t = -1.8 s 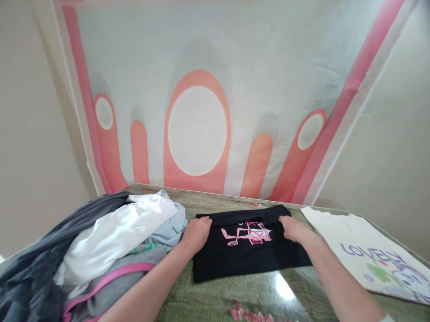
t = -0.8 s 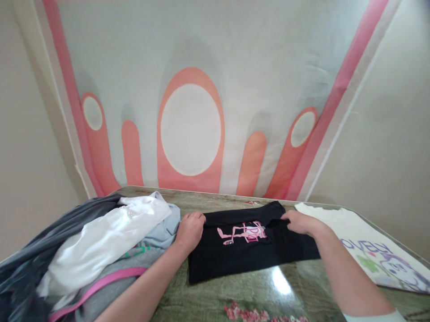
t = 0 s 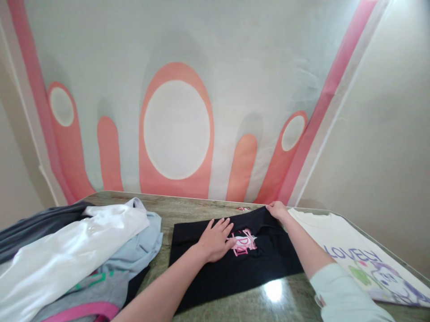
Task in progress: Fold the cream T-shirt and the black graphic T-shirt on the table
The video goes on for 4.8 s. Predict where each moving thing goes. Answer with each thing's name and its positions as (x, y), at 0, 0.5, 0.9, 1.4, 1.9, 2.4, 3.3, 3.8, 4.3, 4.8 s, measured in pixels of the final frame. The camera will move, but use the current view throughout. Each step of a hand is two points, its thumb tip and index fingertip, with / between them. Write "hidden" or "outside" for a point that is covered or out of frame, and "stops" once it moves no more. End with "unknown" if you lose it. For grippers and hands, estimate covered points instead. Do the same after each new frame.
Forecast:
right hand: (266, 205)/(269, 211) (259, 211)/(259, 213) (261, 230)/(260, 236) (255, 232)/(252, 219) (255, 232)/(252, 219) (248, 230)/(245, 218) (215, 227)/(211, 225) (216, 232)/(210, 230) (215, 235)/(210, 233) (211, 237)/(209, 232)

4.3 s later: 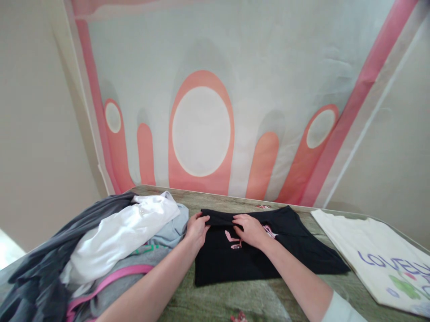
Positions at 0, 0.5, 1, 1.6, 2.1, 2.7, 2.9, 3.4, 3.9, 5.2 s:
left hand: (209, 218)/(204, 211) (204, 225)/(208, 215) (223, 252)/(228, 240) (220, 253)/(216, 251) (216, 257)/(216, 241) (212, 271)/(219, 266) (214, 269)/(220, 266) (212, 279)/(218, 268) (210, 264)/(213, 265) (237, 303)/(242, 264)
right hand: (236, 226)/(232, 224) (233, 227)/(231, 224) (253, 231)/(250, 217) (327, 247)/(325, 243) (332, 245)/(330, 246) (330, 252)/(326, 247) (335, 251)/(332, 248) (336, 258)/(331, 252) (330, 252)/(325, 248) (320, 243)/(318, 241)

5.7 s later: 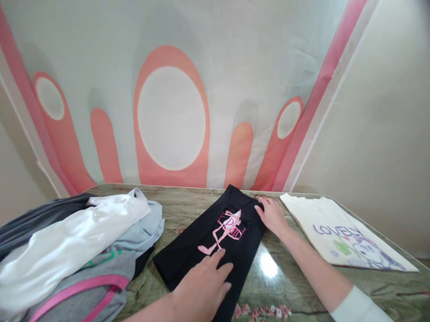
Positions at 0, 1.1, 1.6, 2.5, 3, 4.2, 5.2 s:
black graphic T-shirt: (223, 238) (230, 243) (228, 244) (234, 248) stops
left hand: (229, 288)/(236, 270) (229, 256)/(227, 232) (222, 278)/(222, 245) (227, 306)/(226, 263) (213, 233)/(215, 224) (205, 201)/(207, 197) (220, 207)/(216, 199)
right hand: (258, 207)/(260, 202) (253, 206)/(251, 203) (250, 224)/(244, 223) (247, 226)/(239, 223) (238, 211)/(232, 207) (230, 202)/(231, 196) (254, 193)/(251, 187)

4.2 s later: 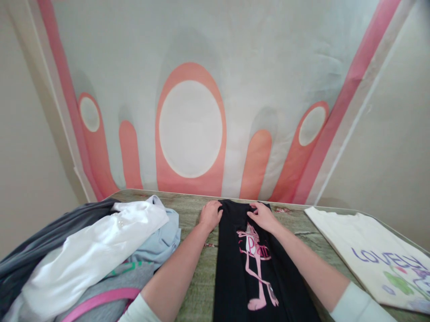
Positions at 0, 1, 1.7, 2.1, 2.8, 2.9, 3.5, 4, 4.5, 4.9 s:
black graphic T-shirt: (254, 266) (255, 266) (254, 267) (254, 265) (256, 266) (255, 266) (257, 267) (256, 268) (257, 274) (258, 277)
left hand: (221, 211)/(223, 206) (238, 218)/(233, 208) unknown
right hand: (249, 213)/(249, 206) (275, 204)/(271, 197) (268, 205)/(265, 201) (265, 204)/(264, 202) (259, 205)/(259, 207) (260, 204)/(259, 205) (273, 231)/(269, 219) (270, 251)/(266, 231) (253, 295)/(240, 271) (252, 305)/(240, 295)

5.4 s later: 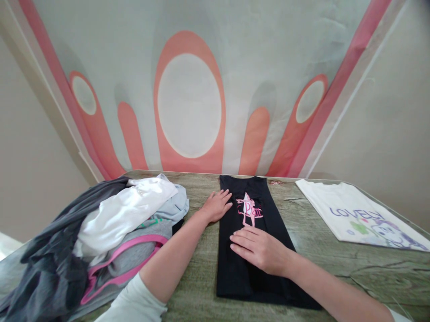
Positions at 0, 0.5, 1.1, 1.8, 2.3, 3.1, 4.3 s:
right hand: (243, 252)/(231, 249) (250, 260)/(225, 249) (243, 283)/(220, 262) (230, 284)/(223, 279) (226, 289)/(216, 277) (225, 298)/(221, 293) (259, 221)/(250, 212)

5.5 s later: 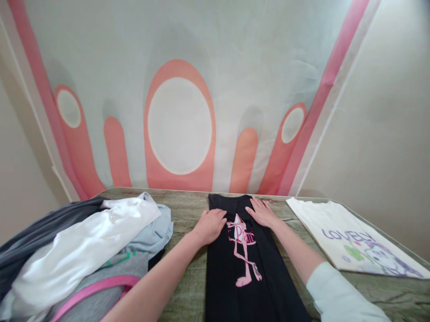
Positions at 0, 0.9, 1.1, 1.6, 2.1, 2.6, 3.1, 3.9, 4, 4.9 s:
left hand: (226, 220)/(228, 213) (206, 195)/(209, 192) (205, 196)/(207, 194) (211, 195)/(209, 197) (210, 191)/(209, 195) (210, 193)/(208, 195) (226, 205)/(223, 200) (237, 214)/(239, 205) (237, 214)/(239, 205) (220, 209)/(220, 209)

